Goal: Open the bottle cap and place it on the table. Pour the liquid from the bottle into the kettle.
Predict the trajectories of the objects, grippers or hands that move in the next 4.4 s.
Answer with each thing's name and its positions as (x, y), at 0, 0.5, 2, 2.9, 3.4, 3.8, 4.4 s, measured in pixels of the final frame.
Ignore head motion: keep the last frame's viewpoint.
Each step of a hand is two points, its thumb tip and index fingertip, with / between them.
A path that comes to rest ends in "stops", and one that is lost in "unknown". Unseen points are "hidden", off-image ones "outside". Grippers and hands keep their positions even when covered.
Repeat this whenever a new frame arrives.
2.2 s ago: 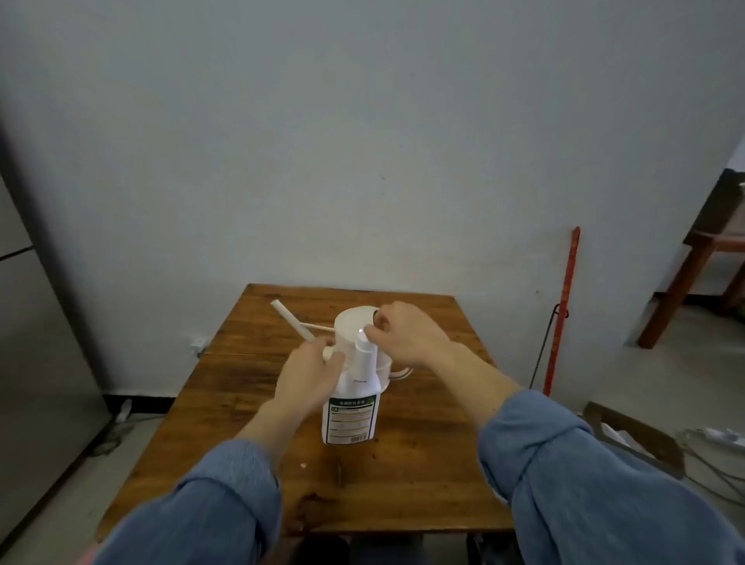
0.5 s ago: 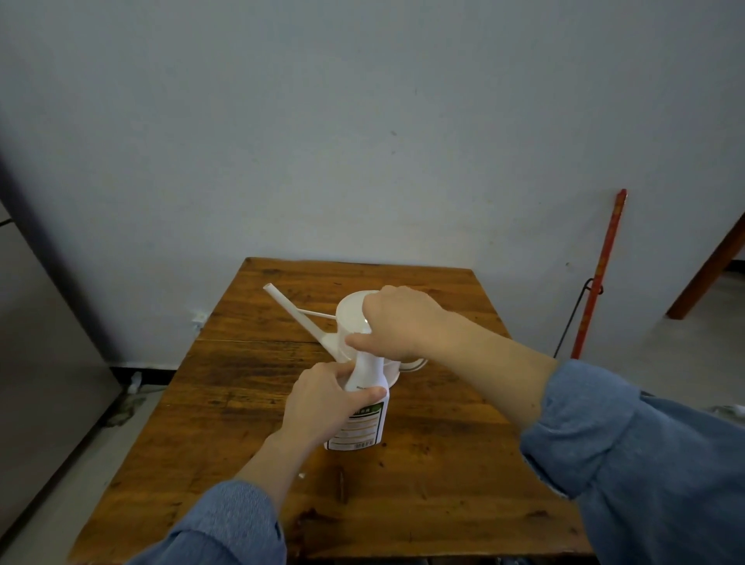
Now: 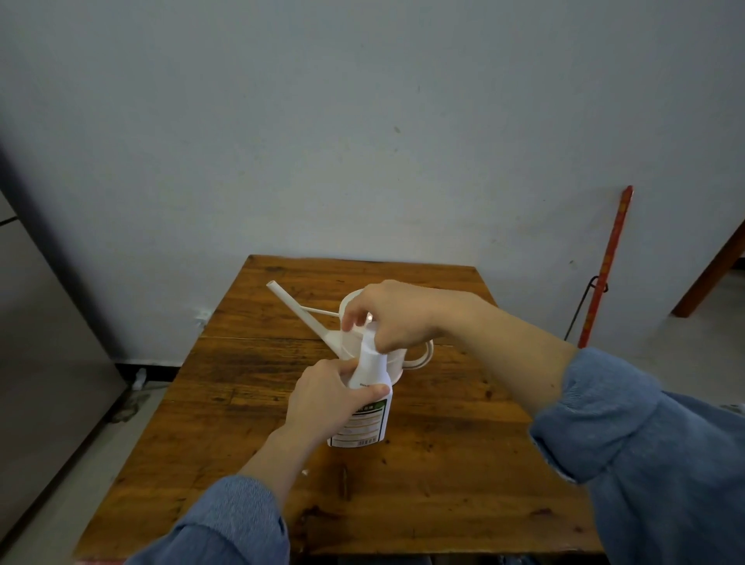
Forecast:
white bottle with green label: (362, 404) (364, 404) (472, 314) (483, 309) (482, 303) (482, 299) (480, 296)
small white bottle cap: (371, 327) (427, 334) (426, 432) stops
left hand: (389, 380)/(364, 358) (392, 382)/(368, 356) (416, 297)/(407, 267) (381, 309)/(366, 284) stops
right hand: (367, 349)/(345, 331) (420, 347)/(420, 332) (501, 314)/(490, 324) (503, 291)/(514, 306) (500, 284)/(513, 296) (501, 277)/(515, 292) (500, 275)/(517, 290)

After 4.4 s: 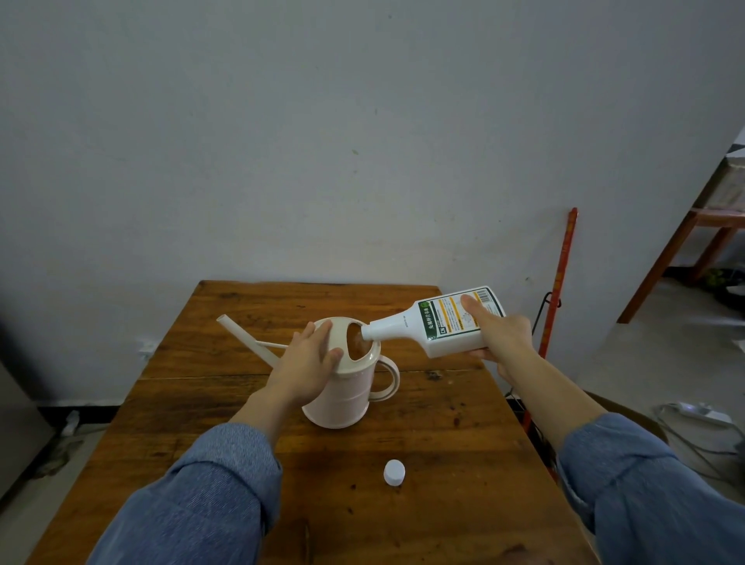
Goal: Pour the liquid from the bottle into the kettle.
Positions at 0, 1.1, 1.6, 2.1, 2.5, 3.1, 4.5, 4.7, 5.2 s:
white bottle with green label: (443, 324) (443, 319) (441, 316) (441, 314) (440, 313) (440, 311) (439, 309) stops
right hand: (462, 302)/(479, 315) (458, 296)/(474, 309) (457, 292)/(472, 304) (455, 289)/(469, 302) (454, 288)/(466, 302) (454, 286)/(467, 300) (453, 284)/(463, 295) stops

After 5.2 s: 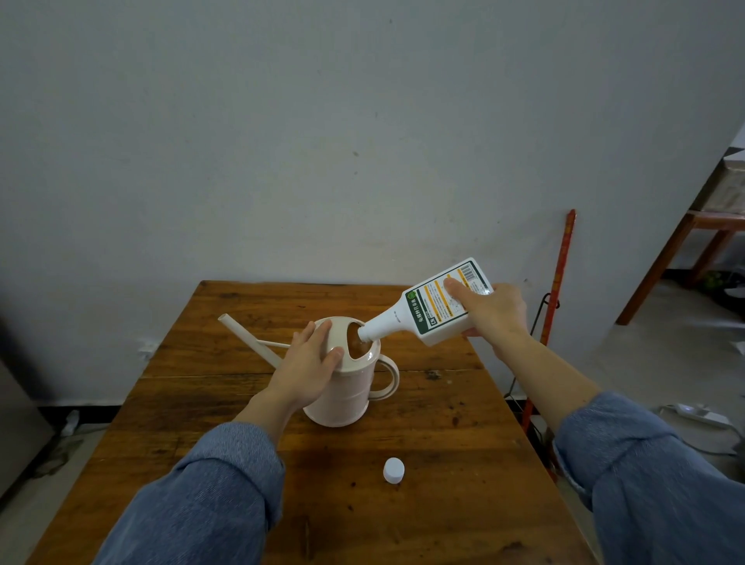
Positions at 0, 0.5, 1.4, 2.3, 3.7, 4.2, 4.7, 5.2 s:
white bottle with green label: (435, 305) (435, 304) (432, 301) (430, 299) (424, 293) (420, 288) (409, 280) (371, 275)
right hand: (449, 281)/(461, 292) (447, 280)/(460, 291) (445, 276)/(461, 287) (441, 275)/(458, 282) (434, 269)/(456, 271) (428, 262)/(454, 261) (406, 259)/(436, 249) (353, 263)/(388, 226)

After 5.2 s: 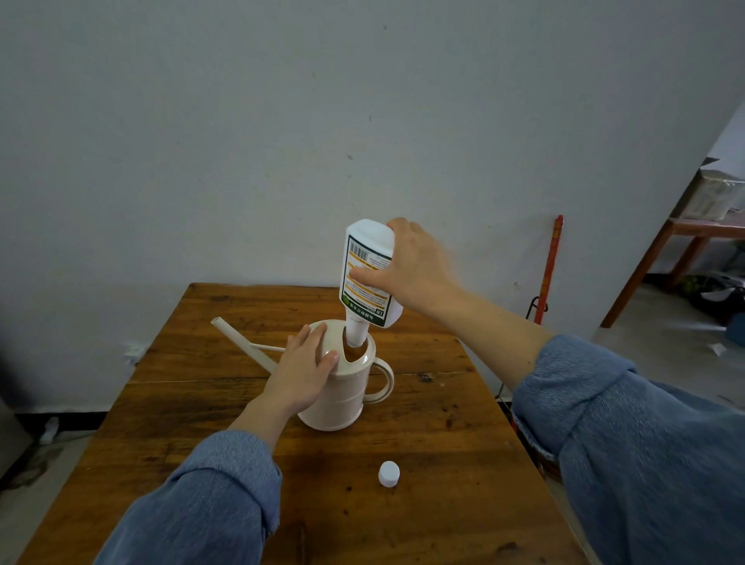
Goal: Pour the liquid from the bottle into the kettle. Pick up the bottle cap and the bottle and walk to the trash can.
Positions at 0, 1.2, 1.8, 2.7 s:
white bottle with green label: (368, 278) (434, 321) (458, 402) outside
small white bottle cap: (389, 473) (389, 473) (391, 475) outside
left hand: (336, 347)/(321, 318) (336, 347)/(321, 323) (395, 472)/(386, 442) outside/(669, 564)
right hand: (350, 266)/(385, 230) (460, 294)/(472, 318) (478, 432)/(464, 420) (724, 564)/outside

